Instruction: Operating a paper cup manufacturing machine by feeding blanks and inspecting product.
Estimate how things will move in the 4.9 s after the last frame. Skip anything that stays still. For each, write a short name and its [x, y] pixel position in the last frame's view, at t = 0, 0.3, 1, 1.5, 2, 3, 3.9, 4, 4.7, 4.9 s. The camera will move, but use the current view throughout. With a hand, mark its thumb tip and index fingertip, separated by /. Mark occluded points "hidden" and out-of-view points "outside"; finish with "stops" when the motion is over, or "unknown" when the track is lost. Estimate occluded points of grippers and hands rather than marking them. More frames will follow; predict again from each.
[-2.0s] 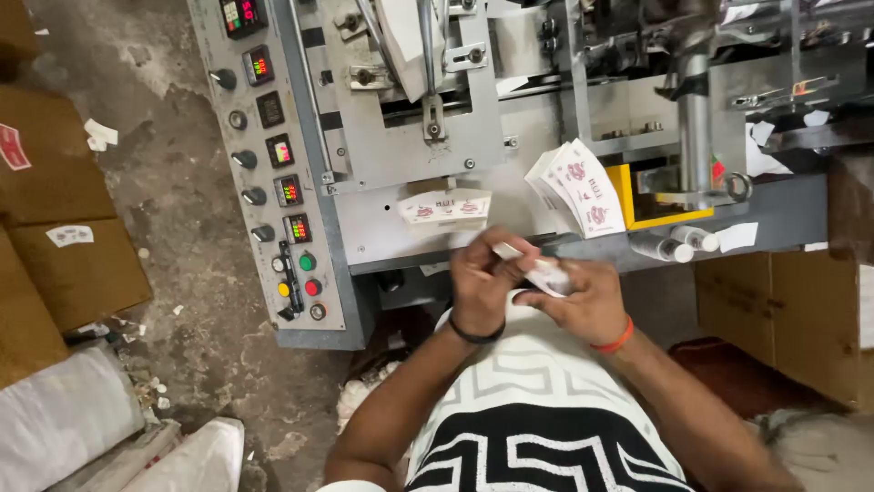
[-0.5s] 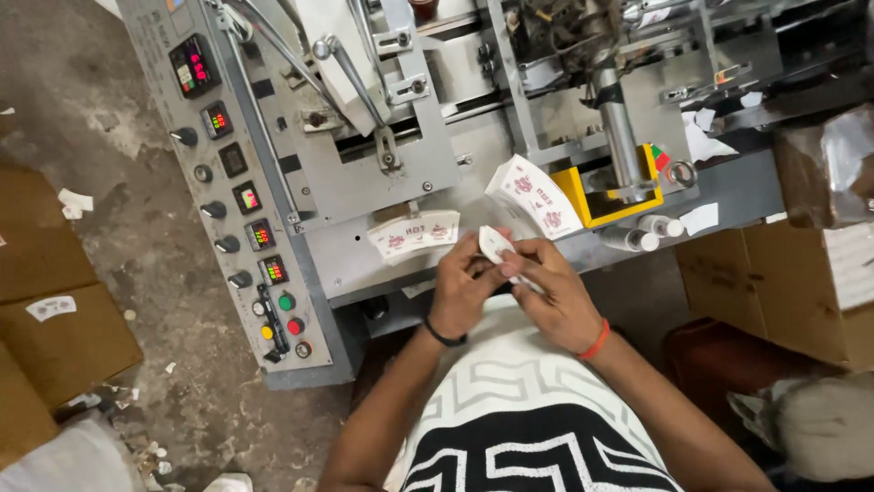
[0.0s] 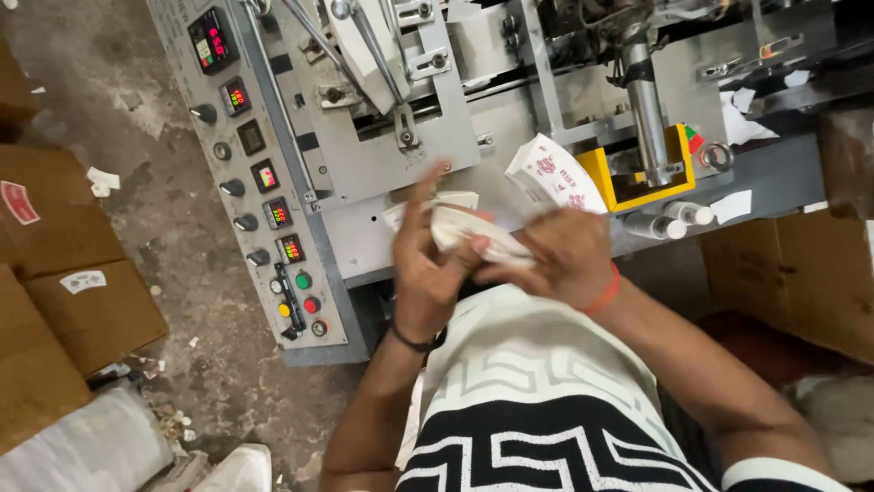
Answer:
stack of printed paper cup blanks: [426, 206] [426, 206] [426, 206] [426, 206] [426, 206] [426, 206] [426, 206] [442, 221] [467, 246] [472, 237]
bunch of printed paper cup blanks: [477, 235] [434, 219] hidden hidden hidden hidden hidden hidden hidden hidden
bunch of printed paper cup blanks: hidden hidden [554, 196] [539, 240] [512, 253] [500, 278] [474, 240] [438, 216] hidden hidden
left hand: [478, 235]/[459, 191] [419, 215]/[398, 200] [541, 234]/[522, 175] [524, 254]/[532, 210] [489, 254]/[500, 221] [490, 309]/[462, 255] [492, 251]/[466, 202] [433, 219]/[411, 199] [454, 267]/[443, 235] [460, 249]/[450, 203]
right hand: [483, 277]/[519, 247] [449, 257]/[450, 189] [558, 240]/[571, 205] [537, 278]/[545, 230] [541, 263]/[539, 229] [506, 310]/[501, 263] [487, 254]/[528, 244] [456, 245]/[464, 196] [476, 273]/[462, 225] [488, 248]/[463, 214]

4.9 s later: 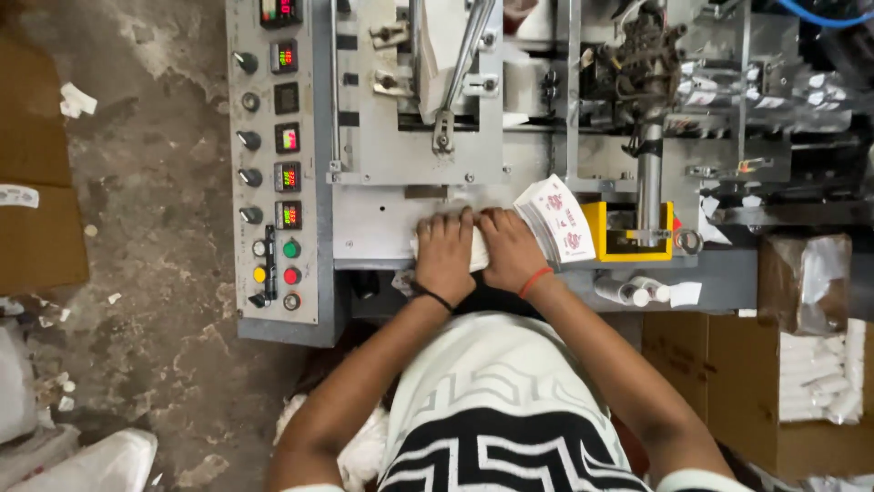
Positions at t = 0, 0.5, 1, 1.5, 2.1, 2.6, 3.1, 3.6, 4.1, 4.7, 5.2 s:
stack of printed paper cup blanks: [475, 247] [472, 237] [470, 243] [473, 285] [488, 281] [494, 328] [502, 276] [492, 296] [520, 319] [447, 252] [443, 227]
left hand: [464, 254]/[469, 207] [461, 259]/[442, 210] [464, 267]/[452, 219] [448, 305]/[452, 275] [517, 282]/[503, 240] [508, 296]/[534, 290] [430, 321]/[456, 308] [508, 296]/[483, 269] [512, 303]/[507, 310] [441, 216]/[440, 222] [409, 221]/[402, 215]
right hand: [489, 261]/[475, 222] [476, 275]/[516, 196] [469, 292]/[492, 208] [471, 316]/[494, 247] [473, 300]/[476, 290] [515, 403]/[520, 349] [517, 307]/[508, 295] [497, 340]/[511, 309] [591, 300]/[576, 242] [495, 284]/[492, 207] [473, 257]/[474, 213]

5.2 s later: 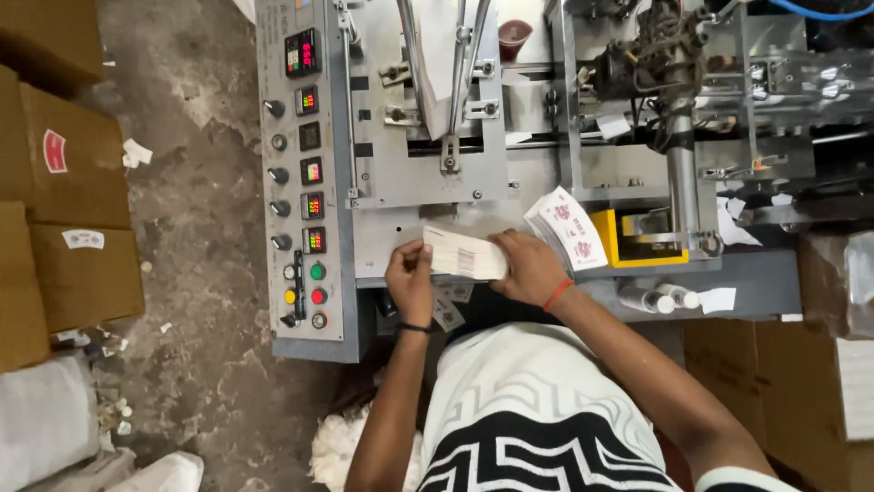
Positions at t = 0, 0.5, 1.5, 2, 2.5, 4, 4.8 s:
stack of printed paper cup blanks: [464, 256] [480, 255] [489, 272] [504, 302] outside [437, 14] [421, 19]
left hand: [430, 252]/[424, 246] [482, 281]/[486, 236] [477, 275]/[483, 232] [488, 295]/[502, 290] outside [359, 34]/[360, 15] outside
right hand: [494, 283]/[492, 241] [494, 276]/[490, 230] [518, 306]/[507, 253] [532, 368]/[517, 346] [539, 335]/[542, 310] [517, 317]/[514, 299] [521, 314]/[523, 299]

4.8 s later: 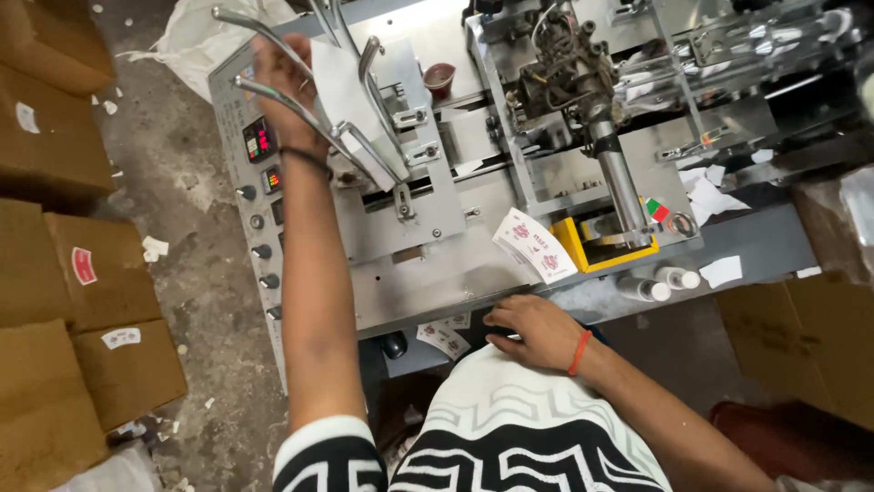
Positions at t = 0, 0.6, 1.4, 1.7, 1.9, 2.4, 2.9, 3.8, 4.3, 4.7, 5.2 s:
bunch of printed paper cup blanks: hidden hidden [495, 304] [502, 312] [487, 320] [420, 298] stops
bunch of printed paper cup blanks: hidden hidden hidden hidden hidden hidden [511, 246] [443, 293] [436, 286] hidden hidden
bunch of printed paper cup blanks: hidden hidden hidden hidden hidden hidden hidden hidden [507, 245] [512, 265] [504, 315]
left hand: [258, 50]/[298, 47] [267, 100]/[285, 100] [498, 300]/[510, 265] [517, 307]/[509, 280] [497, 306]/[495, 293] [413, 294]/[397, 285] [490, 286]/[476, 253] [439, 296]/[432, 270] [418, 290]/[403, 275] [496, 291]/[484, 250] [503, 317]/[502, 299]
right hand: [490, 343]/[491, 327] [502, 307]/[505, 290] [507, 335]/[507, 294] [515, 332]/[524, 290] [501, 345]/[523, 331] [451, 313]/[451, 272] [520, 273]/[533, 249] [451, 324]/[475, 296] [502, 274]/[516, 253] [512, 295]/[519, 260] [498, 345]/[503, 328]

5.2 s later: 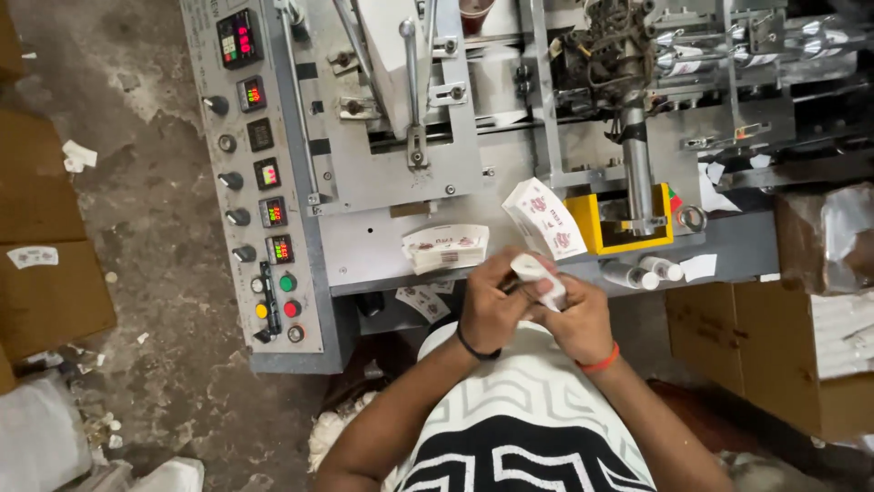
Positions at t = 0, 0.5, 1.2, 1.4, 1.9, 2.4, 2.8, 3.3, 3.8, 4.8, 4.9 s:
bunch of printed paper cup blanks: [539, 279] [446, 243] hidden hidden hidden hidden hidden hidden hidden hidden hidden
bunch of printed paper cup blanks: hidden hidden [549, 247] [528, 264] [478, 237] [433, 235] hidden hidden hidden hidden hidden
bunch of printed paper cup blanks: hidden hidden hidden hidden hidden hidden [548, 211] [540, 266] [451, 226] [444, 222] [444, 222]
left hand: [546, 283]/[544, 262] [436, 243]/[419, 231] [534, 259]/[537, 226] [533, 265]/[533, 248] [481, 238]/[455, 191] [418, 230]/[388, 215] [496, 247]/[495, 225] [546, 269]/[542, 244] [455, 232]/[430, 199] [425, 223]/[402, 209] [424, 223]/[400, 208]
right hand: [525, 310]/[531, 292] [463, 276]/[468, 223] [546, 280]/[551, 245] [531, 301]/[526, 265] [481, 267]/[502, 239] [446, 268]/[458, 212] [549, 241]/[563, 224] [538, 298]/[543, 256] [457, 251]/[477, 230] [476, 270]/[476, 268] [472, 291]/[469, 287]

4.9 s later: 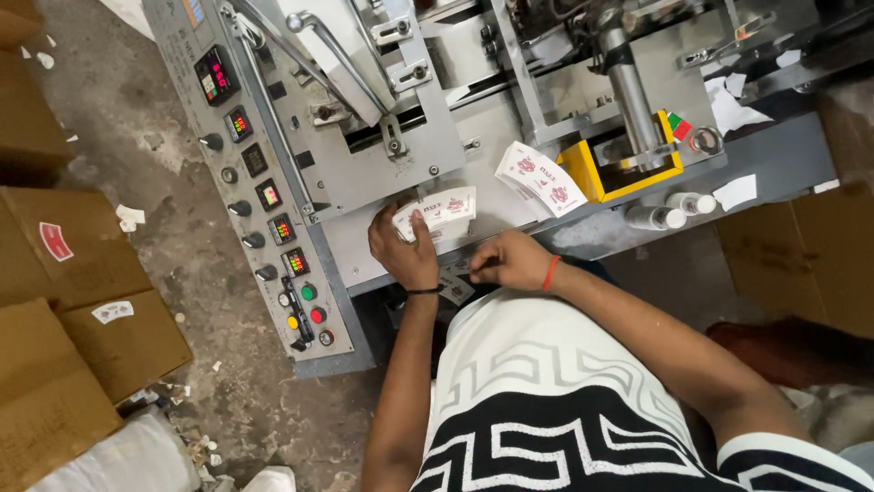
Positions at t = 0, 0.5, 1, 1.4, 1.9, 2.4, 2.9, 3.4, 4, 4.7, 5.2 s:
bunch of printed paper cup blanks: hidden hidden [529, 172] [545, 174] [548, 257] [430, 224] [445, 224] hidden hidden hidden hidden
bunch of printed paper cup blanks: hidden hidden hidden hidden hidden hidden [523, 173] [520, 236] [489, 252] [431, 230] hidden
left hand: [418, 214]/[392, 205] [417, 216]/[391, 207] [419, 218]/[385, 207] [514, 217]/[493, 183] [558, 260]/[544, 234] [423, 223]/[402, 213] [437, 221]/[421, 208] [521, 240]/[523, 212] [473, 246]/[479, 229] [420, 228]/[399, 219] [466, 228]/[457, 209]
right hand: [480, 271]/[477, 268] [475, 219]/[478, 220] [526, 207]/[533, 189] [550, 207]/[562, 181] [541, 282]/[544, 251] [448, 248]/[443, 195] [532, 204]/[545, 189] [533, 272]/[522, 236] [496, 295]/[520, 263] [448, 256]/[444, 203] [537, 201]/[546, 182]

